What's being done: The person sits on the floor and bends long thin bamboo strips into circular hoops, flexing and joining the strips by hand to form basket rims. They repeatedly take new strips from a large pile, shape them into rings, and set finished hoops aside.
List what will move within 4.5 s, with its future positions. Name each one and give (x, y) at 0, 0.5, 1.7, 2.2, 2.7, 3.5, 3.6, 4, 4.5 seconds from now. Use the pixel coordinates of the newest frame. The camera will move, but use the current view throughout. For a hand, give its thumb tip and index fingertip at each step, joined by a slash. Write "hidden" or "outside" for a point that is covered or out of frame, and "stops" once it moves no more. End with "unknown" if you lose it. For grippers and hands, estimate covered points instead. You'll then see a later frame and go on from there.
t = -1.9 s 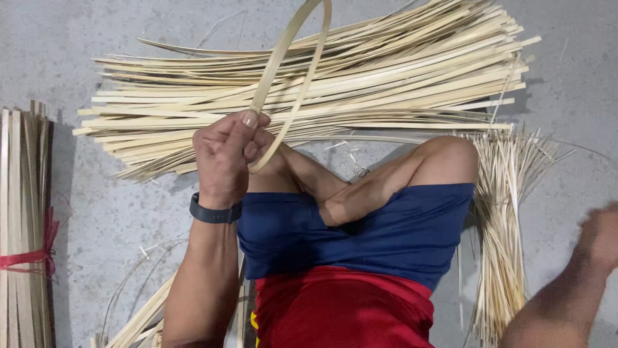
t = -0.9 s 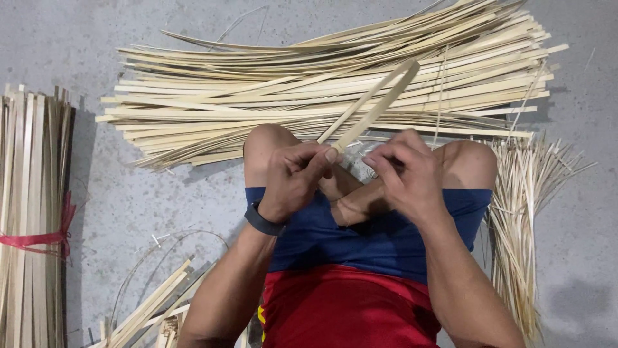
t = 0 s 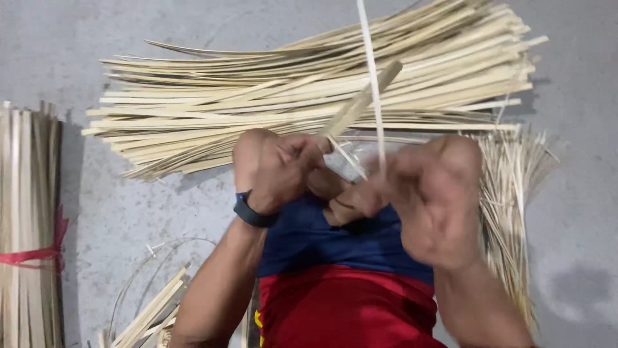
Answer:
flat bamboo hoop strip: (357, 108) (407, 139) (372, 97) (431, 149) (352, 100) (322, 149) (307, 215) (296, 220) (294, 222)
thin bamboo binding strip: (377, 106) (351, 162) hidden (440, 139) (363, 124) (328, 139) (325, 140) (272, 119) (347, 154)
left hand: (320, 147)/(329, 151) (361, 186)/(367, 189) (358, 171)/(367, 162) (376, 194)/(378, 202) (327, 162)/(335, 145) (284, 172)/(295, 168) (301, 172)/(311, 166) (328, 158)/(332, 152) (332, 152)/(335, 154)
right hand: (376, 173)/(365, 176) (335, 104)/(324, 113) (370, 170)/(374, 156) (366, 138)/(366, 142) (349, 183)/(347, 172) (312, 168)/(309, 169) (310, 171)/(306, 166) (352, 150)/(354, 147) (351, 167)/(351, 167)

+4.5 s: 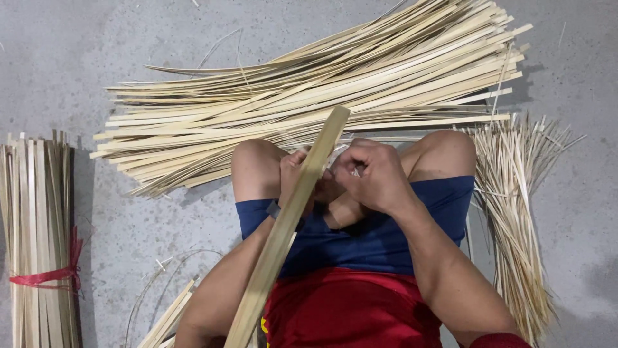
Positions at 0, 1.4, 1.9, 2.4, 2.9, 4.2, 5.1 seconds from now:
flat bamboo hoop strip: (290, 227) (367, 126) (361, 146) (388, 218) (387, 201) (330, 119) hidden
thin bamboo binding strip: (333, 157) (353, 224) hidden hidden hidden (461, 77) (394, 79)
left hand: (323, 156)/(327, 157) (341, 155)/(341, 138) (307, 117)/(307, 108) (328, 100)/(354, 157) (321, 122)/(334, 157) (236, 125)/(253, 149) (220, 129)/(223, 131)
right hand: (338, 169)/(339, 168) (360, 253)/(369, 266) (457, 133)/(464, 100) (328, 170)/(363, 147) (381, 124)/(411, 133) (430, 98)/(400, 120) (394, 58)/(386, 70)

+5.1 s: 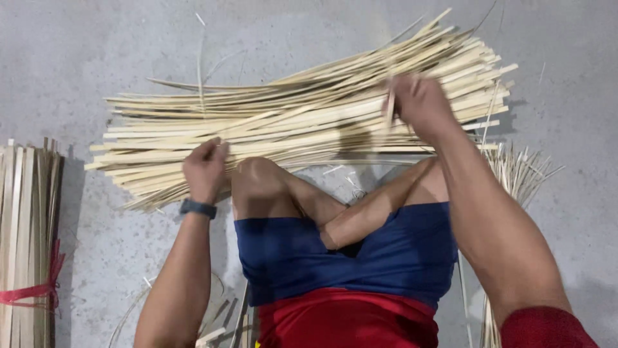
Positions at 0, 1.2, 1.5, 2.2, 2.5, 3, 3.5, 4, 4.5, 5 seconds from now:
flat bamboo hoop strip: hidden (385, 193) (377, 225) (341, 203) (346, 204) (346, 206) (369, 164) (355, 147) stops
thin bamboo binding strip: (390, 104) hidden hidden (415, 181) (409, 185) (416, 207) (473, 196) (385, 190) (422, 214) (344, 167)
left hand: (218, 142)/(221, 144) (169, 237)/(172, 234) (121, 205)/(117, 199) (356, 167)/(342, 174) (367, 174)/(354, 184) (365, 193)/(353, 207) (339, 165)/(343, 175) (326, 172)/(334, 176) (327, 176)/(333, 186) (340, 177)/(345, 177)
right hand: (392, 86)/(383, 96) outside/(617, 128) outside (403, 181)/(351, 179) (392, 188)/(352, 182) (387, 199)/(374, 194) (445, 184)/(444, 176) (377, 190)/(377, 185) (359, 186)/(359, 182) (386, 142)/(388, 142)

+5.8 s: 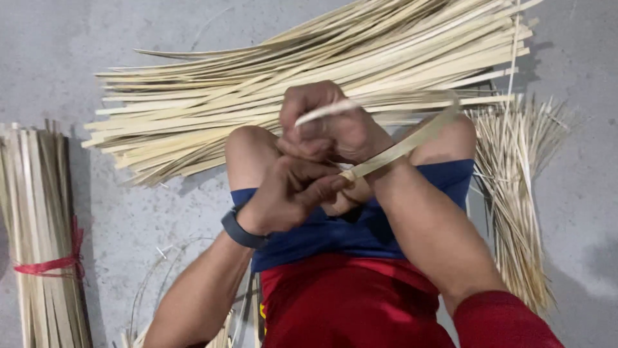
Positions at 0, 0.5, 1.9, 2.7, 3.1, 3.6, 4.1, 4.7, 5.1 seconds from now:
flat bamboo hoop strip: (381, 135) (335, 107) (368, 89) (322, 94) (262, 214) (284, 222) (343, 186) (351, 145) (346, 144)
thin bamboo binding strip: (323, 113) (289, 231) (323, 114) hidden hidden (267, 103) (225, 82) (351, 203) (348, 218)
left hand: (342, 190)/(349, 192) (319, 164)/(330, 157) (341, 167)/(348, 159) (277, 158)/(270, 145) (293, 157)/(296, 156) (312, 144)/(310, 156) (303, 107)/(292, 128) (348, 158)/(354, 125) (339, 133)/(344, 119)
right hand: (301, 141)/(306, 153) (319, 192)/(311, 201) (336, 122)/(328, 124) (273, 154)/(272, 162) (297, 161)/(295, 155) (326, 148)/(330, 140) (412, 121)/(391, 122) (352, 144)/(354, 169) (344, 196)/(344, 214)

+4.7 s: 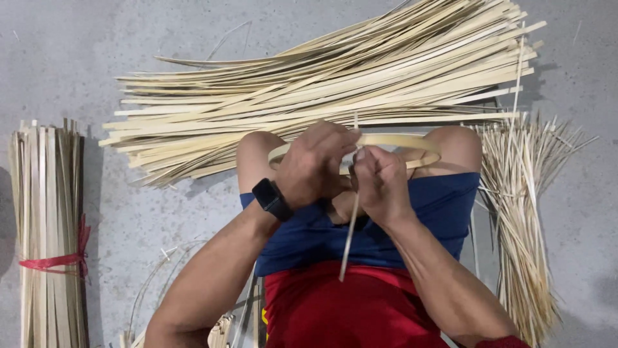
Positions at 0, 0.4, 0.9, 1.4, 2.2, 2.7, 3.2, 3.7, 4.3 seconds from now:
flat bamboo hoop strip: (355, 155) (351, 154) (275, 62) (390, 211) (378, 185) (360, 157) (353, 183) (334, 173) hidden
thin bamboo binding strip: (353, 213) (351, 227) hidden hidden (400, 81) (434, 163) (431, 141) (430, 155) (430, 169)
left hand: (352, 168)/(359, 136) (344, 143)/(349, 129) (291, 147)/(289, 137) (328, 120)/(356, 151) (302, 118)/(304, 147) (275, 103)/(279, 127) (291, 112)/(280, 139) (266, 129)/(265, 131) (298, 132)/(296, 125)
right hand: (356, 154)/(358, 179) (347, 204)/(347, 222) (444, 195)/(440, 194) (346, 160)/(375, 137) (403, 106)/(428, 131) (460, 102)/(448, 130) (427, 102)/(437, 136) (407, 104)/(401, 112) (434, 122)/(423, 131)

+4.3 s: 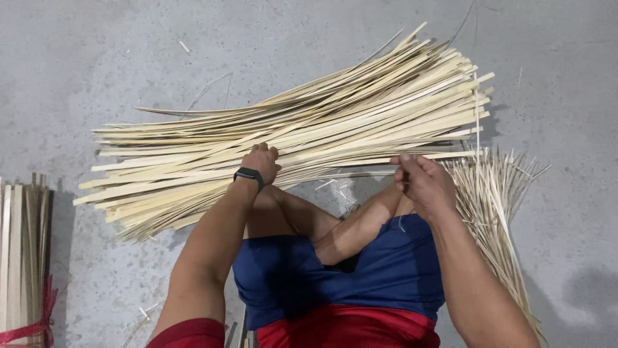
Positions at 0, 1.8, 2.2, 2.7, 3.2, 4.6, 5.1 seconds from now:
flat bamboo hoop strip: hidden (352, 223) (338, 224) (337, 234) (339, 233) (337, 171) (349, 160)
thin bamboo binding strip: (403, 198) hidden hidden (359, 209) (360, 197) (319, 193) (348, 211)
left hand: (276, 166)/(273, 159) (114, 224)/(104, 215) (265, 173)/(279, 161) (350, 208)/(343, 218) (354, 216)/(346, 226) (316, 204)/(324, 196) (318, 192)/(322, 197)
right hand: (402, 155)/(393, 163) (597, 202)/(591, 193) (399, 200)/(384, 191) (392, 213)/(363, 214) (380, 224)/(368, 216) (329, 188)/(329, 173) (381, 238)/(369, 238)

